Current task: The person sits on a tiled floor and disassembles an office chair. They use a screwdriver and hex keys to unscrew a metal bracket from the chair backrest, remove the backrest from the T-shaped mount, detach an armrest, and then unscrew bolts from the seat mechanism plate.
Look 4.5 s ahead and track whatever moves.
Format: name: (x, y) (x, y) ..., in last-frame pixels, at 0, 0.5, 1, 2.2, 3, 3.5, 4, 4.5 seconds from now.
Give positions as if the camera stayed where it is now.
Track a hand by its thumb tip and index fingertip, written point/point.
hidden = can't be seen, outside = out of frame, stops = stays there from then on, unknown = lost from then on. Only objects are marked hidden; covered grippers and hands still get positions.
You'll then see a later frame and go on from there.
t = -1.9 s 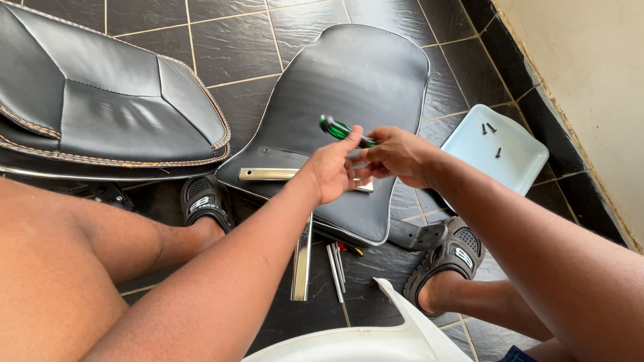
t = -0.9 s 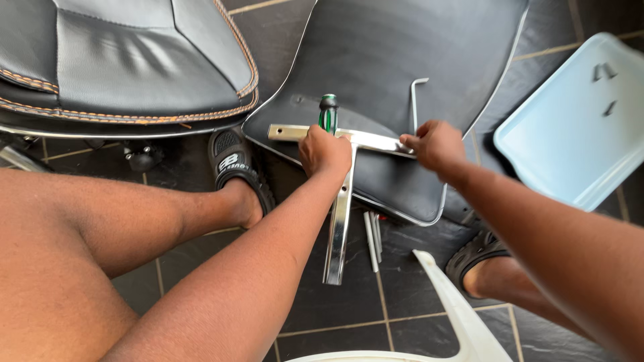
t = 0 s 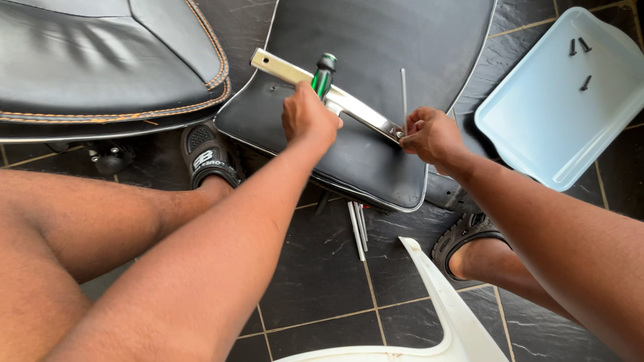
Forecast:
green-handled screwdriver: (322, 80) (326, 93) (322, 96) (346, 101) (354, 109) (357, 110) stops
silver hex key: (404, 97) (402, 78) (395, 90) (369, 75) (367, 68) (361, 69) (360, 74) (367, 91)
chrome T-shaped bracket: (333, 109) (341, 105) (335, 107) (298, 91) stops
silver bolt: (399, 134) (399, 134) (399, 134) (399, 134) (399, 134) (399, 134) (380, 124) (380, 128)
left hand: (336, 122)/(314, 104) (344, 125)/(319, 111) (343, 115)/(322, 117) (347, 121)/(333, 105) (350, 124)/(341, 117) (352, 128)/(344, 123) stops
right hand: (399, 141)/(405, 133) (400, 141)/(408, 142) (407, 137)/(406, 144) (386, 120)/(391, 117) (386, 125)/(390, 125) (389, 126)/(390, 125) (384, 125)/(389, 129) (388, 130)/(390, 131)

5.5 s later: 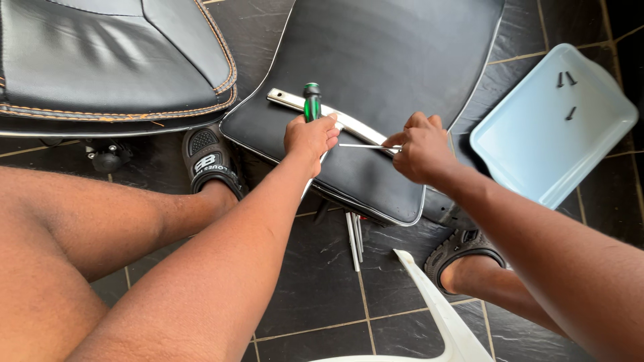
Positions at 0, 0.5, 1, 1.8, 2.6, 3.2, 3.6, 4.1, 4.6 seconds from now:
green-handled screwdriver: (312, 106) (323, 101) (324, 99) (324, 110) (313, 115) (324, 120) (327, 117) (316, 110) (317, 109)
silver hex key: (364, 146) (366, 140) (374, 123) (387, 93) (367, 166) (426, 154) (377, 103) (380, 163) (417, 142)
left hand: (335, 113)/(330, 117) (344, 116)/(337, 121) (342, 118)/(333, 123) (341, 142)/(323, 136) (335, 145)/(322, 137) (333, 144)/(317, 138) (333, 146)/(320, 141) (337, 142)/(321, 133) (337, 142)/(323, 133)
right hand: (400, 154)/(384, 146) (397, 129)/(396, 144) (412, 152)/(409, 152) (420, 127)/(407, 114) (393, 139)/(392, 149) (428, 136)/(433, 162) (417, 133)/(400, 122) (409, 136)/(420, 150) (428, 154)/(417, 149)

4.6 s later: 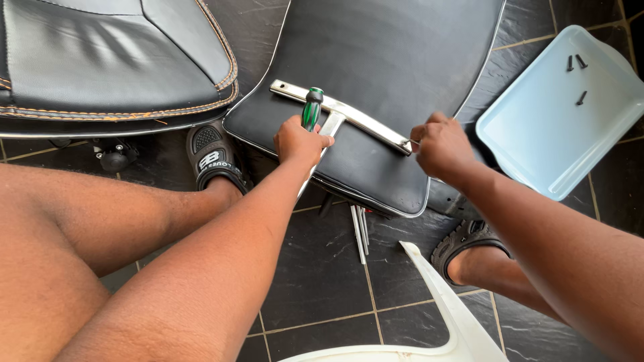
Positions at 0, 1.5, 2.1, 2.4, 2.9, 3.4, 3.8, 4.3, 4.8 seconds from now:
green-handled screwdriver: (311, 112) (307, 115) (294, 117) (294, 116) (294, 122) (286, 116) (285, 127) (284, 130) (284, 125)
silver hex key: (412, 142) (417, 138) (365, 146) (372, 143) (418, 142) (392, 95) (393, 110) (405, 194) (402, 146)
chrome T-shaped bracket: (333, 122) (331, 126) (332, 137) (328, 132) (328, 136) (320, 129) (323, 141) (322, 145) (319, 140)
left hand: (332, 144)/(317, 135) (324, 141)/(313, 134) (325, 129)/(310, 134) (323, 132)/(306, 139) (323, 136)/(308, 138) (315, 142)/(301, 141) (313, 150)/(296, 146) stops
right hand: (423, 153)/(412, 148) (425, 140)/(430, 130) (413, 151)/(389, 145) (398, 128)/(413, 138) (433, 144)/(412, 135) (406, 134)/(398, 135) (406, 134)/(397, 126) (400, 166)/(397, 171) (402, 148)/(401, 154)

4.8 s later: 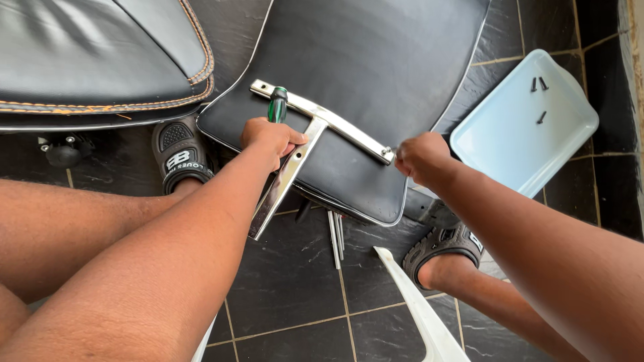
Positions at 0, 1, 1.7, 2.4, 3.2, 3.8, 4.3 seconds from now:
green-handled screwdriver: (277, 108) (275, 109) (276, 108) (277, 106) (359, 90) (417, 100) (487, 69)
silver hex key: (395, 150) hidden (397, 199) (460, 133) (433, 201) (451, 156) (462, 129)
chrome T-shaped bracket: (314, 131) (311, 131) (312, 130) (313, 130) (288, 47) stops
silver bolt: (386, 152) hidden hidden hidden (388, 109) (437, 80) (401, 100)
left hand: (305, 139)/(289, 134) (304, 139)/(287, 133) (300, 139)/(283, 134) (302, 138)/(286, 132) (378, 107)/(356, 98) (419, 83)/(403, 79) (448, 82)/(445, 76)
right hand: (396, 152)/(394, 158) (388, 148)/(398, 159) (402, 158)/(384, 154) (391, 151)/(398, 146) (409, 108)/(403, 115) (477, 78)/(461, 74) (488, 86)/(480, 83)

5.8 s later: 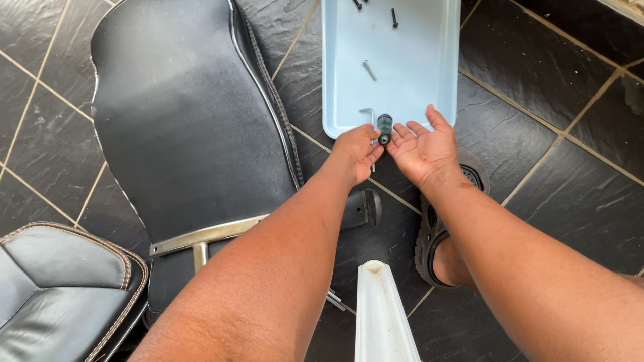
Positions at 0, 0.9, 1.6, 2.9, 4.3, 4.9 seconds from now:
green-handled screwdriver: (384, 128) (344, 61) stops
silver hex key: (372, 126) (268, 231) stops
chrome T-shaped bracket: (200, 248) (200, 248) (188, 232) (120, 205) outside outside
black leather chair backrest: (193, 136) (193, 136) (193, 136) (187, 146) (149, 138) (52, 182)
left hand: (378, 130)/(378, 126) (235, 197)/(230, 191) (189, 263)/(202, 272) (127, 274)/(181, 252) (91, 279)/(131, 272) outside
right hand: (431, 107)/(405, 123) (288, 156)/(301, 157) (168, 278)/(198, 260) (141, 266)/(157, 253) outside/(16, 296) unknown

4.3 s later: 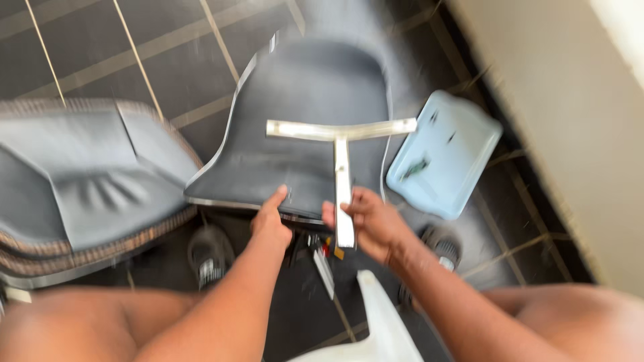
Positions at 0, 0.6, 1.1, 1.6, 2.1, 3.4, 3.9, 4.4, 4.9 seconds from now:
chrome T-shaped bracket: (342, 151) (399, 44) outside outside outside outside outside outside outside
black leather chair backrest: (307, 131) (296, 117) (268, 62) outside outside outside outside outside outside
left hand: (282, 190)/(280, 197) (281, 88)/(271, 126) (264, 11)/(245, 60) outside outside outside outside outside outside
right hand: (344, 204)/(338, 195) (414, 105)/(402, 101) (395, 53)/(391, 52) outside outside outside outside outside outside

